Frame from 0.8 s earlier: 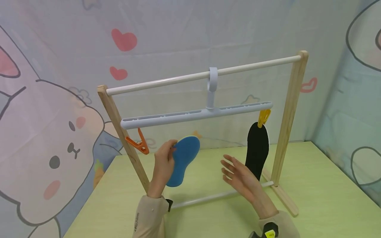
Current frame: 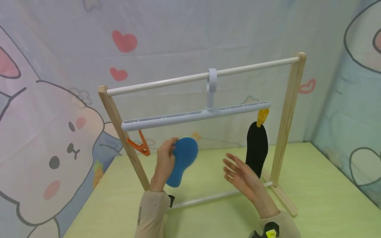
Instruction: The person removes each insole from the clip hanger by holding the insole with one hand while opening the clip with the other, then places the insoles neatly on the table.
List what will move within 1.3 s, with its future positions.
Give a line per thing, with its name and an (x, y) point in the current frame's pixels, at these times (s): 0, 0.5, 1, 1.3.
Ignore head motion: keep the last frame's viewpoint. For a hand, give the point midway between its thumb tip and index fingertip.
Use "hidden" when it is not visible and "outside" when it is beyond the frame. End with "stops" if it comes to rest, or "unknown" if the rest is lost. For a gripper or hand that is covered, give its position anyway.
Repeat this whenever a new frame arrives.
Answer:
left hand: (175, 143) (177, 145) (181, 147) (182, 150)

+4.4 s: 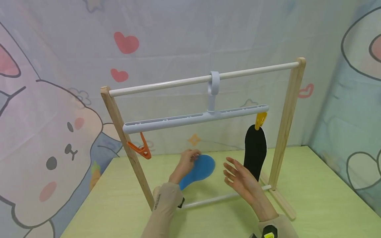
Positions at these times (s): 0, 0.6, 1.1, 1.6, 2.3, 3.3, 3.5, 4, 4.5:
blue insole: (196, 172) (199, 173) (199, 175) (199, 177) (199, 179) (199, 181) (200, 182) stops
left hand: (196, 155) (199, 157) (202, 160) (206, 161) (209, 163) stops

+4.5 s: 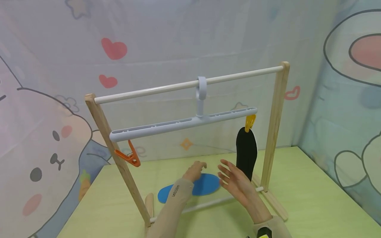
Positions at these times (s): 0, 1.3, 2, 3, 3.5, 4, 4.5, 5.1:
left hand: (200, 167) (201, 165) (202, 165) (205, 163) (210, 162) (212, 163) stops

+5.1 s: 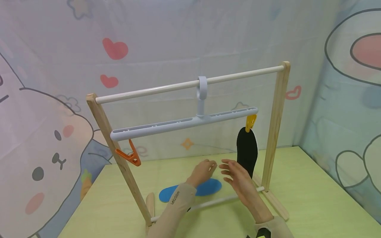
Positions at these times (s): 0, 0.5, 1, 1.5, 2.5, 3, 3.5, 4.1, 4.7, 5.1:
left hand: (214, 163) (216, 163) (219, 162) (221, 161) (227, 161) (229, 161) (230, 161) stops
right hand: (222, 160) (224, 159) (227, 157) (231, 154) (238, 152) (239, 152) (240, 152) (242, 150) (244, 148) (244, 147)

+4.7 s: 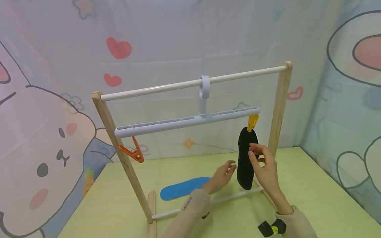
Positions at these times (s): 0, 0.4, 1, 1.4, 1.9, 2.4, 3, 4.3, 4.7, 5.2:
black insole: (247, 158) (247, 158) (247, 158) (247, 158) (247, 158) (247, 158) (247, 158) (247, 158) (247, 158) (261, 165)
yellow clip: (252, 122) (252, 122) (252, 122) (252, 122) (252, 122) (252, 122) (258, 124) (263, 124) stops
left hand: (232, 161) (233, 162) (234, 164) (234, 164) (234, 164) (236, 164) (237, 165) (240, 169) stops
right hand: (245, 148) (245, 146) (247, 143) (249, 141) (250, 135) (251, 129) (251, 126) (254, 122) (256, 123) (259, 122)

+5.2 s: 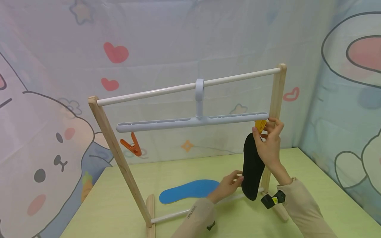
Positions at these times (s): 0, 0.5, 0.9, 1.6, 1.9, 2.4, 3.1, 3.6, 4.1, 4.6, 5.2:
black insole: (253, 166) (253, 166) (251, 166) (250, 167) (251, 167) (249, 167) (246, 166) (244, 166) stops
left hand: (240, 172) (241, 175) (243, 178) (241, 184) (241, 186) (239, 186) (232, 183) (229, 182) stops

